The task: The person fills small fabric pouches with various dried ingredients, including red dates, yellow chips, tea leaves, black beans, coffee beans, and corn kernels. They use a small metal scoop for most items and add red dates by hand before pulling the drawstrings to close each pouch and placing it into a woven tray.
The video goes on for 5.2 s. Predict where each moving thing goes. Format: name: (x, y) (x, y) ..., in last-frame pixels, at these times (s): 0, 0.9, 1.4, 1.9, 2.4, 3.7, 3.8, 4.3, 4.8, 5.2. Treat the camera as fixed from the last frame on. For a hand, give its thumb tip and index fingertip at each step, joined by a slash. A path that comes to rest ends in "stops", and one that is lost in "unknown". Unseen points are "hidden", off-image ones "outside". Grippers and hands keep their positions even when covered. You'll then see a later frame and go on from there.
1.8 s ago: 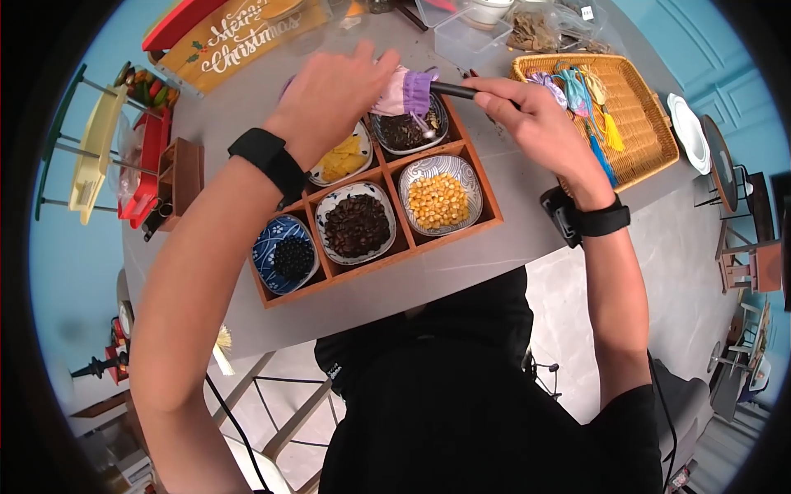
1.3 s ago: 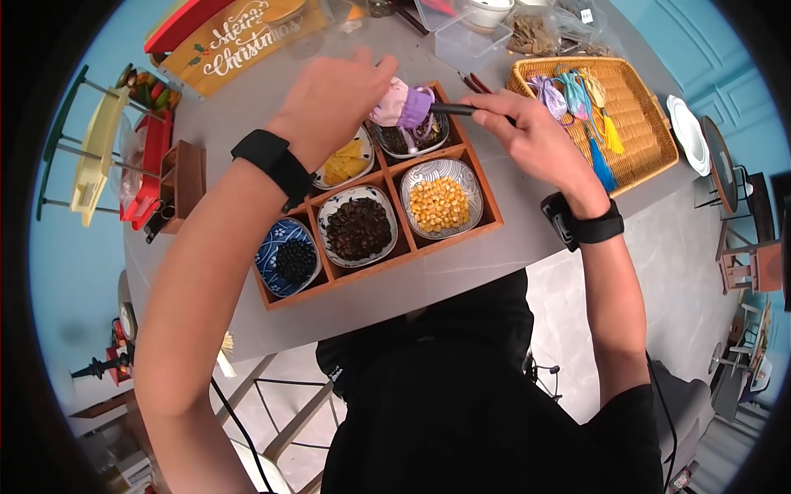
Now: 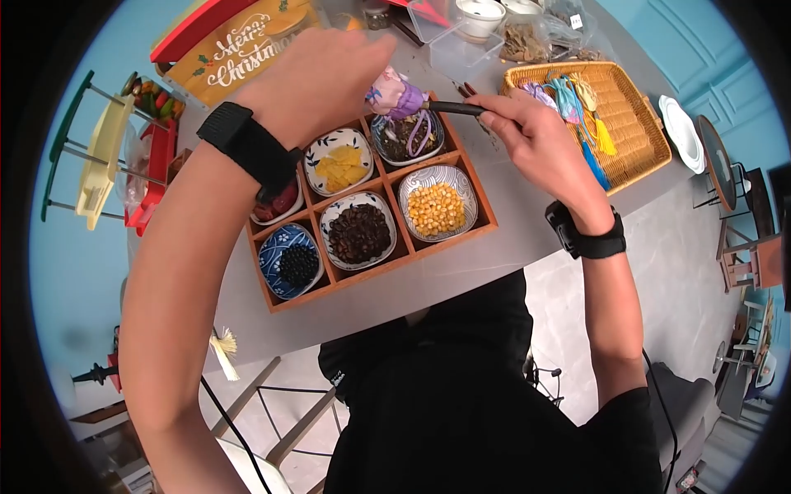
pink and purple floral pouch: (394, 94) (270, 71) (263, 160) (308, 268) (212, 328) (196, 294) stops
metal scoop with black handle: (455, 107) (516, 160) (513, 180) stops
gold pouch with yellow tassel: (583, 93) (583, 93) (583, 93) (583, 93) (583, 93) (608, 80) (612, 78) (355, 308) (363, 320) (355, 312)
left hand: (359, 80)/(375, 51) (249, 92)/(235, 61) (252, 188)/(222, 154) (290, 282)/(279, 246) (176, 336)/(179, 333) (205, 314)/(201, 296) (213, 307)/(219, 292) (349, 322)/(336, 312) (357, 328)/(352, 322) (343, 319)/(336, 318)
right hand: (488, 114)/(472, 98) (537, 189)/(541, 188) (301, 233)/(307, 208) (318, 267)/(307, 252) (354, 267)/(335, 255) (600, 89)/(609, 91) (609, 94)/(615, 88) (379, 329)/(348, 291) (365, 335)/(360, 297) (381, 337)/(365, 315)

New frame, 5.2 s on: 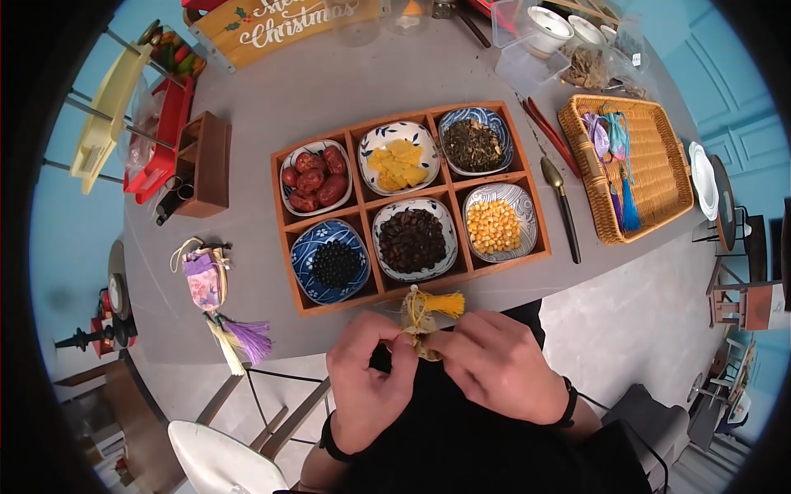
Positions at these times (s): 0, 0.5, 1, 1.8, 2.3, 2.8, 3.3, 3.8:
gold pouch with yellow tassel: (420, 333) (435, 326) (445, 319) (451, 362) (482, 340) (468, 380) (486, 405) (497, 392)
left hand: (404, 338)/(400, 338) (432, 362)/(432, 363) (444, 350)/(438, 353) (436, 366)/(432, 362) (459, 387)/(469, 372) (463, 417)/(445, 409) (511, 363)/(540, 333) (496, 429)/(517, 352)
right hand: (447, 360)/(439, 340) (449, 362)/(452, 346) (460, 356)/(473, 342) (485, 392)/(486, 379) (506, 384)/(502, 368) (514, 407)/(515, 394) (534, 429)/(536, 418) (552, 419)/(548, 405)

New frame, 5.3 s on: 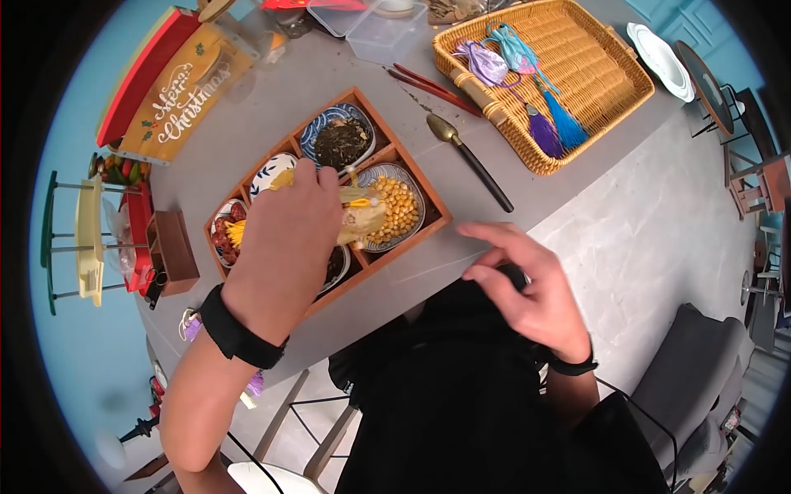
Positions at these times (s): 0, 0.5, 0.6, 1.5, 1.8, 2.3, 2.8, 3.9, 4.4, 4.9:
gold pouch with yellow tassel: (358, 215) (367, 217) (368, 216) (370, 216) (363, 222) (356, 222) (344, 214) (322, 336) (188, 362) (200, 333)
left hand: (298, 226)/(312, 198) (314, 231)/(319, 204) (312, 232)/(317, 205) (313, 233)/(308, 200) (313, 236)/(305, 211) (320, 244)/(304, 211) (306, 245)/(292, 217) (318, 382)/(311, 328) (188, 378)/(184, 369) (207, 375)/(201, 372)
right hand: (479, 271)/(469, 231) (392, 216)/(405, 182) (376, 234)/(382, 198) (407, 244)/(403, 176) (397, 239)/(384, 223) (339, 253)/(339, 241) (350, 246)/(364, 183) (327, 350)/(305, 335) (418, 256)/(406, 243) (564, 181)/(547, 211)

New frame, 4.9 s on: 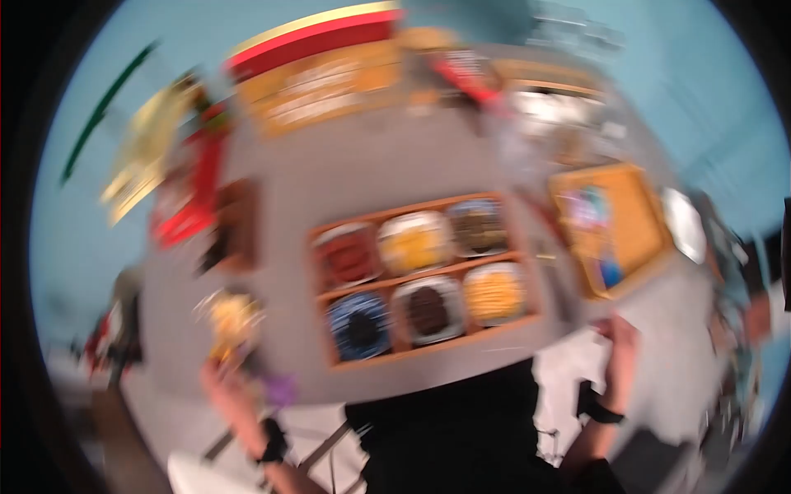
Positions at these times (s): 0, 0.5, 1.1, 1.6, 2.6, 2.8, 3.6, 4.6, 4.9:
light blue pouch with blue tassel: (595, 207) (595, 207) (636, 281) (460, 380) (462, 375) (458, 376) (456, 389) (414, 428) (416, 390)
left hand: (229, 365)/(219, 357) (299, 367)/(300, 365) (342, 370)/(345, 367) (450, 391)/(439, 377) (444, 386)/(444, 375) (459, 388)/(462, 381) (436, 394)/(432, 379) (352, 417)/(414, 366) (367, 394)/(419, 371)
right hand: (615, 313)/(597, 328) (611, 221)/(617, 207) (620, 304)/(628, 281) (467, 392)/(454, 363) (485, 391)/(486, 372) (482, 398)/(479, 384) (483, 413)/(473, 388) (453, 450)/(439, 438) (449, 403)/(446, 390)

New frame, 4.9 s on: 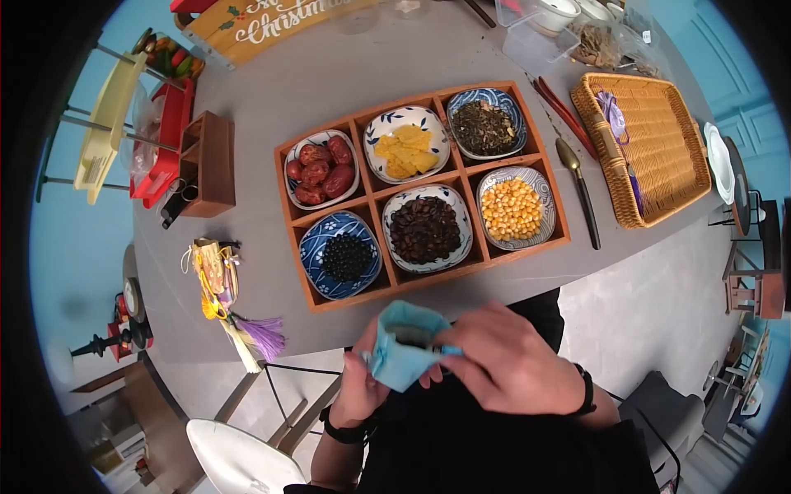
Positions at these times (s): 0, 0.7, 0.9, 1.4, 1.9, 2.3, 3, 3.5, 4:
light blue pouch with blue tassel: (407, 345) (416, 245) (414, 244) (402, 243) (400, 240) (412, 239) (417, 237) (421, 235) (426, 229)
left hand: (336, 358)/(414, 313) (411, 244)/(388, 231) (411, 248)/(385, 230) (395, 240)/(375, 219) (396, 240)/(376, 219) (397, 251)/(375, 217) (386, 256)/(374, 248) (382, 241)/(377, 230) (389, 248)/(378, 266)
right hand: (449, 363)/(443, 347) (451, 258)/(443, 243) (442, 270)/(443, 237) (437, 289)/(433, 240) (432, 274)/(417, 246) (444, 251)/(431, 260) (450, 224)/(426, 262) (452, 222)/(426, 266) (439, 239)/(420, 267)

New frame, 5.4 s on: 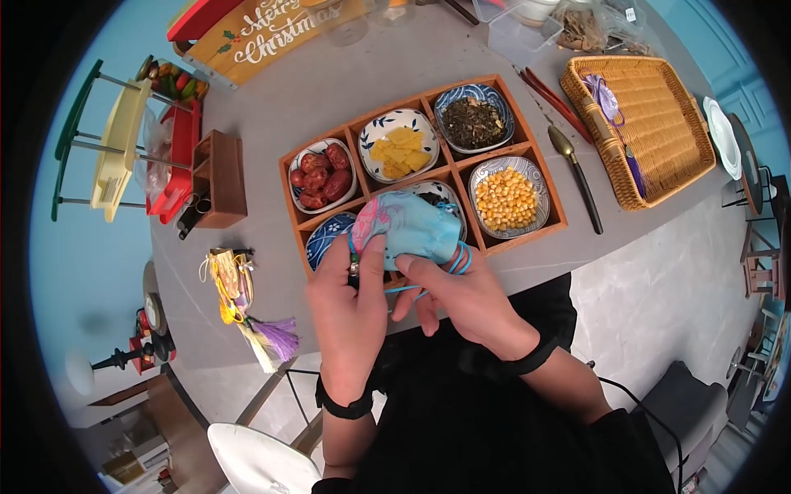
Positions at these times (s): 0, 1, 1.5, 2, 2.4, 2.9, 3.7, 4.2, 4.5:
light blue pouch with blue tassel: (407, 228) (401, 227) (383, 223) (382, 236) (394, 230) (409, 237) (403, 240) (402, 239) (367, 268)
left hand: (375, 240)/(371, 248) (376, 249)/(370, 257) (352, 245)/(352, 241) (355, 244)/(359, 240) (370, 238)/(363, 242) (401, 256)/(386, 259) (383, 245)/(377, 245) (373, 242)/(371, 229) (369, 285)/(358, 257)
right hand: (403, 262)/(390, 260) (413, 249)/(403, 270) (414, 255)/(404, 257) (423, 248)/(419, 263) (434, 237)/(424, 246) (441, 236)/(429, 243) (441, 236)/(429, 245) (440, 236)/(427, 241) (419, 265)/(409, 251)

